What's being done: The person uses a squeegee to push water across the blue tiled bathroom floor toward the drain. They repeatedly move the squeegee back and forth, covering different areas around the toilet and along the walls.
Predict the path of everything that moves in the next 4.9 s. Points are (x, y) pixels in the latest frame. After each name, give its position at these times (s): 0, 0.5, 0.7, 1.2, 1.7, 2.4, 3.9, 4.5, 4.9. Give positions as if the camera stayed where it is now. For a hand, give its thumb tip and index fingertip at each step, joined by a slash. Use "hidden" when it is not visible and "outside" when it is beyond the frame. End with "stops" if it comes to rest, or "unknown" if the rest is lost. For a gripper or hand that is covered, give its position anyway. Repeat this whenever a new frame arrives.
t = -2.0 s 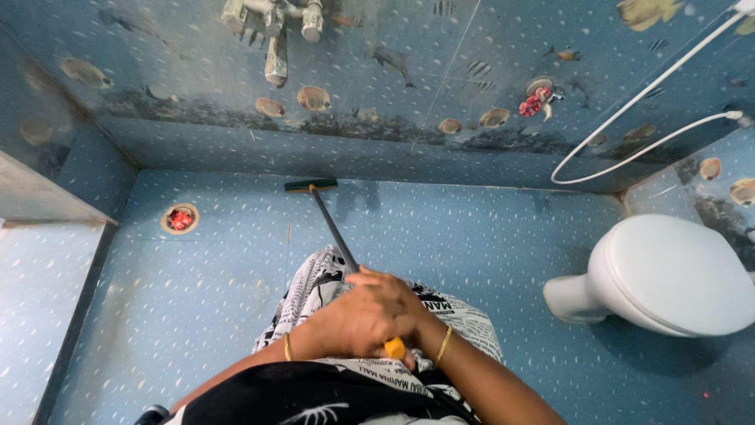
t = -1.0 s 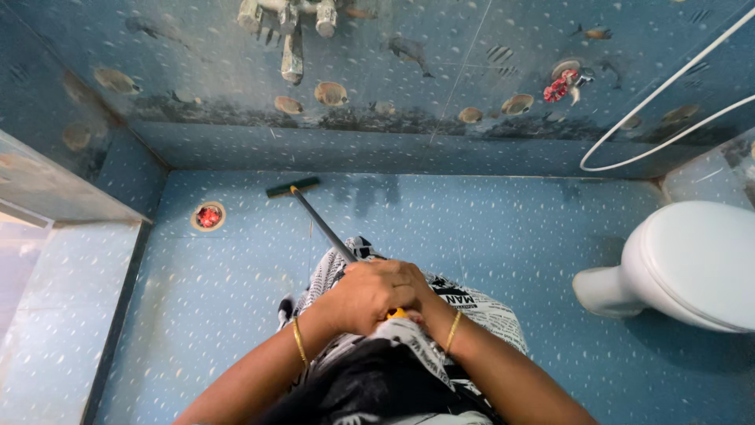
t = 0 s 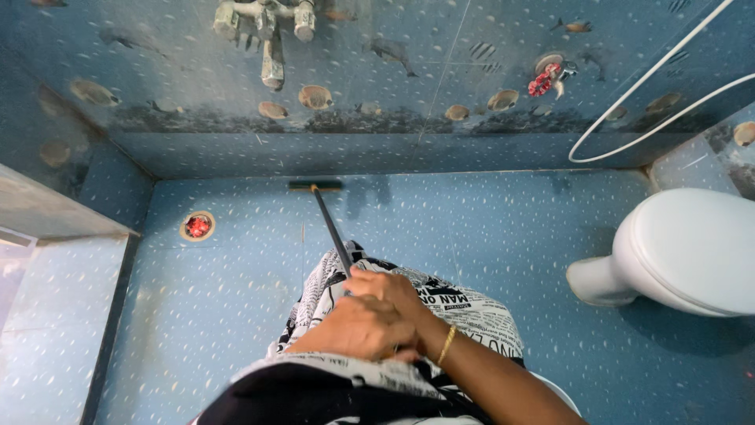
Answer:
long-handled squeegee with yellow grip: (340, 247) (356, 252) (359, 245) (370, 253) (389, 256) (414, 244) (485, 251) (509, 254) (518, 273)
left hand: (411, 358)/(401, 342) (409, 363)/(387, 340) (420, 359)/(400, 330) (418, 376)/(403, 355) (422, 376)/(411, 358) (436, 355)/(432, 341) (471, 349)/(473, 313) (474, 329)/(484, 297) (474, 355)/(480, 313)
right hand: (349, 300)/(353, 295) (357, 300)/(358, 288) (360, 292)/(374, 287) (372, 300)/(380, 298) (391, 308)/(394, 302) (406, 288)/(414, 285) (448, 281)/(463, 281) (451, 270)/(471, 278) (460, 287)/(472, 286)

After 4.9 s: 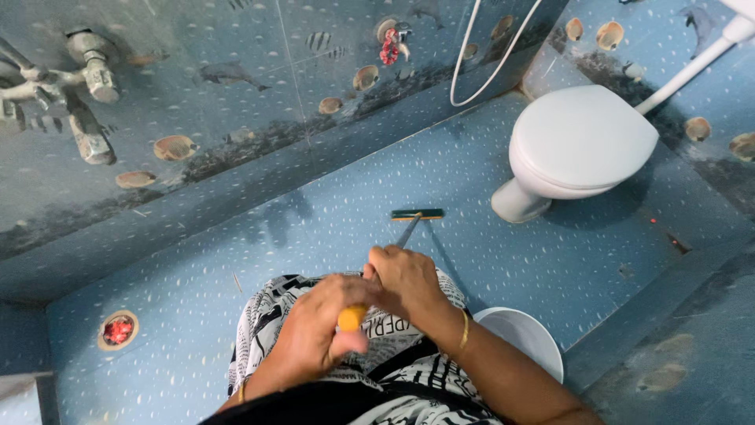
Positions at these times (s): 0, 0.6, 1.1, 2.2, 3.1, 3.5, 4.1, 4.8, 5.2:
long-handled squeegee with yellow grip: (401, 242) (407, 241) (394, 245) (374, 230) (351, 244) (351, 240) (381, 253) (390, 224) (430, 202)
left hand: (369, 342)/(371, 297) (335, 291)/(332, 281) (375, 341)/(350, 317) (380, 318)/(375, 284) (365, 336)/(362, 309) (368, 333)/(361, 301) (363, 339)/(359, 313) (371, 307)/(371, 287) (394, 337)/(403, 290)
right hand: (368, 275)/(379, 269) (361, 269)/(364, 254) (338, 279)/(376, 285) (337, 281)/(364, 273) (322, 301)/(344, 294) (322, 299)/(342, 288) (334, 314)/(352, 302) (355, 280)/(372, 277) (424, 207)/(432, 216)

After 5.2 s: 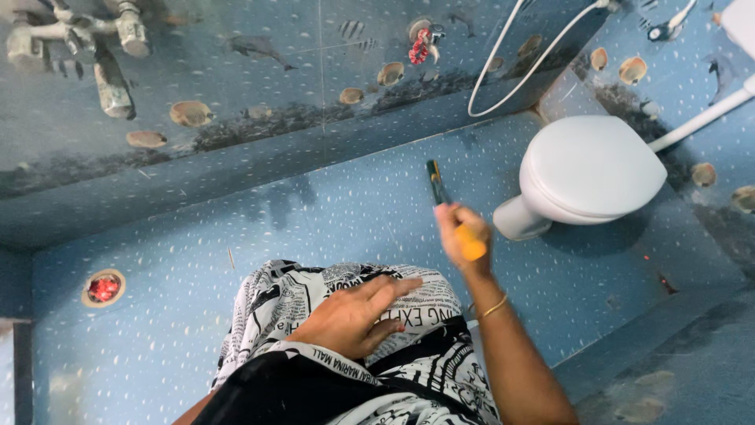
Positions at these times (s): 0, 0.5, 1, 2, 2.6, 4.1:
long-handled squeegee with yellow grip: (446, 205) (499, 204) (505, 232) (530, 233) (476, 223) (411, 252)
left hand: (402, 329)/(416, 285) (395, 341)/(404, 322) (391, 343)/(397, 326) (394, 341)/(399, 326) (403, 342)/(412, 303) (362, 318)/(368, 292)
right hand: (440, 209)/(446, 219) (520, 176)/(520, 197) (524, 203)/(517, 222) (560, 208)/(558, 219) (461, 224)/(481, 233) (367, 290)/(372, 282)

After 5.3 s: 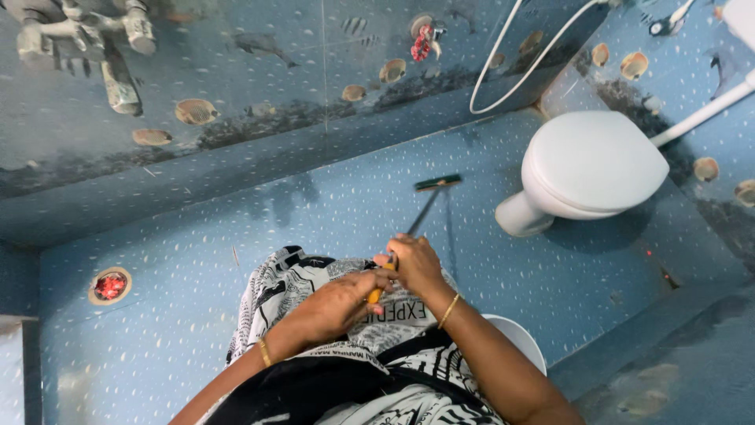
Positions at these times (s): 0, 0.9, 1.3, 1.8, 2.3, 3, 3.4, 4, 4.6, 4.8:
long-handled squeegee with yellow grip: (413, 229) (396, 231) (374, 217) (361, 250) (357, 237) (351, 243) (372, 209) (384, 209) (376, 213) (381, 231)
left hand: (388, 310)/(388, 288) (375, 327)/(370, 304) (383, 321)/(374, 301) (379, 350)/(360, 336) (370, 354)/(359, 342) (362, 374)/(367, 347) (368, 296)/(369, 286) (379, 331)/(378, 306) (377, 340)/(379, 322) (371, 341)/(375, 325)
right hand: (376, 260)/(392, 257) (353, 269)/(377, 275) (349, 261)/(374, 263) (336, 292)/(365, 293) (331, 295)/(350, 293) (330, 298)/(349, 295) (345, 283)/(346, 268) (352, 262)/(371, 253) (355, 266)/(375, 261) (356, 288)/(377, 280)

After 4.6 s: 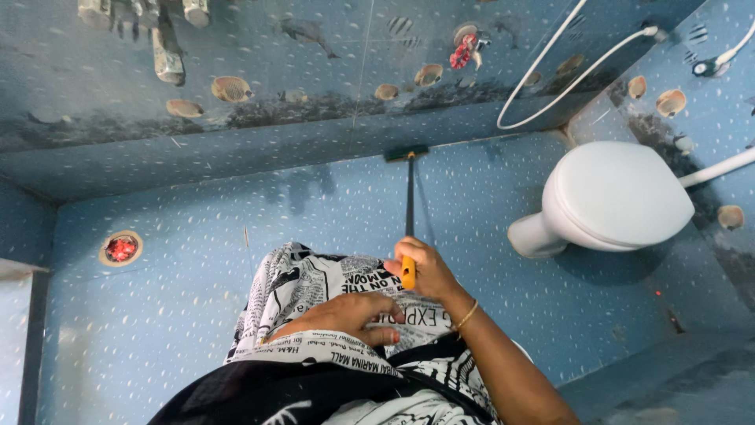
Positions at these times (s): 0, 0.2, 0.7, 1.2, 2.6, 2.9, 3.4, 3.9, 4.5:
long-handled squeegee with yellow grip: (409, 216) (412, 235) (411, 225) (391, 227) (367, 246) (380, 215) (379, 220) (357, 220) (356, 232)
left hand: (399, 342)/(400, 325) (394, 342)/(396, 327) (394, 343)/(396, 324) (393, 342)/(397, 324) (352, 343)/(360, 328) (358, 331)/(374, 320) (369, 333)/(359, 250) (396, 295)/(394, 254) (401, 322)/(390, 289)
right hand: (382, 265)/(402, 263) (381, 287)/(402, 282) (384, 274)/(403, 270) (361, 279)/(379, 272) (332, 312)/(356, 301) (341, 270)/(363, 266) (352, 268)/(360, 260) (369, 277)/(370, 261) (358, 282)/(355, 257)

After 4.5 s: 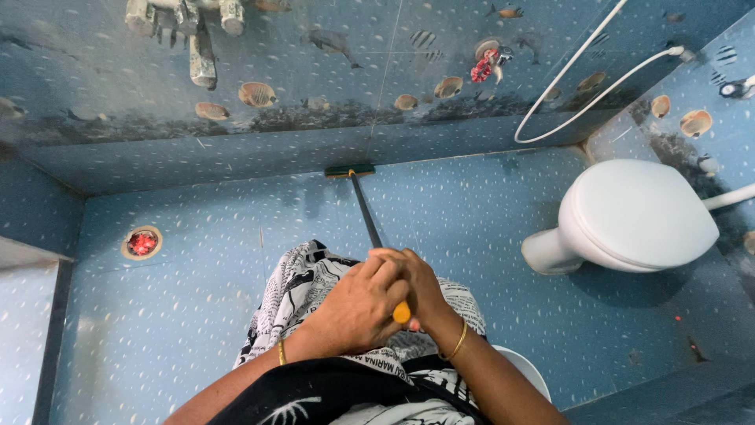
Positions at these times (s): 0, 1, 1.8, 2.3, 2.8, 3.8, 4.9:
long-handled squeegee with yellow grip: (374, 236) (411, 240) (440, 236) (471, 221) (464, 254) (512, 227) (490, 244)
left hand: (415, 329)/(406, 295) (407, 343)/(431, 298) (421, 334)/(435, 290) (421, 330)/(440, 275) (421, 334)/(434, 285) (418, 340)/(433, 295) (414, 336)/(425, 307)
right hand: (374, 286)/(371, 262) (407, 283)/(405, 272) (408, 261)/(421, 266) (444, 239)/(452, 240) (411, 301)/(419, 287) (470, 247)/(479, 248) (440, 277)/(459, 276)

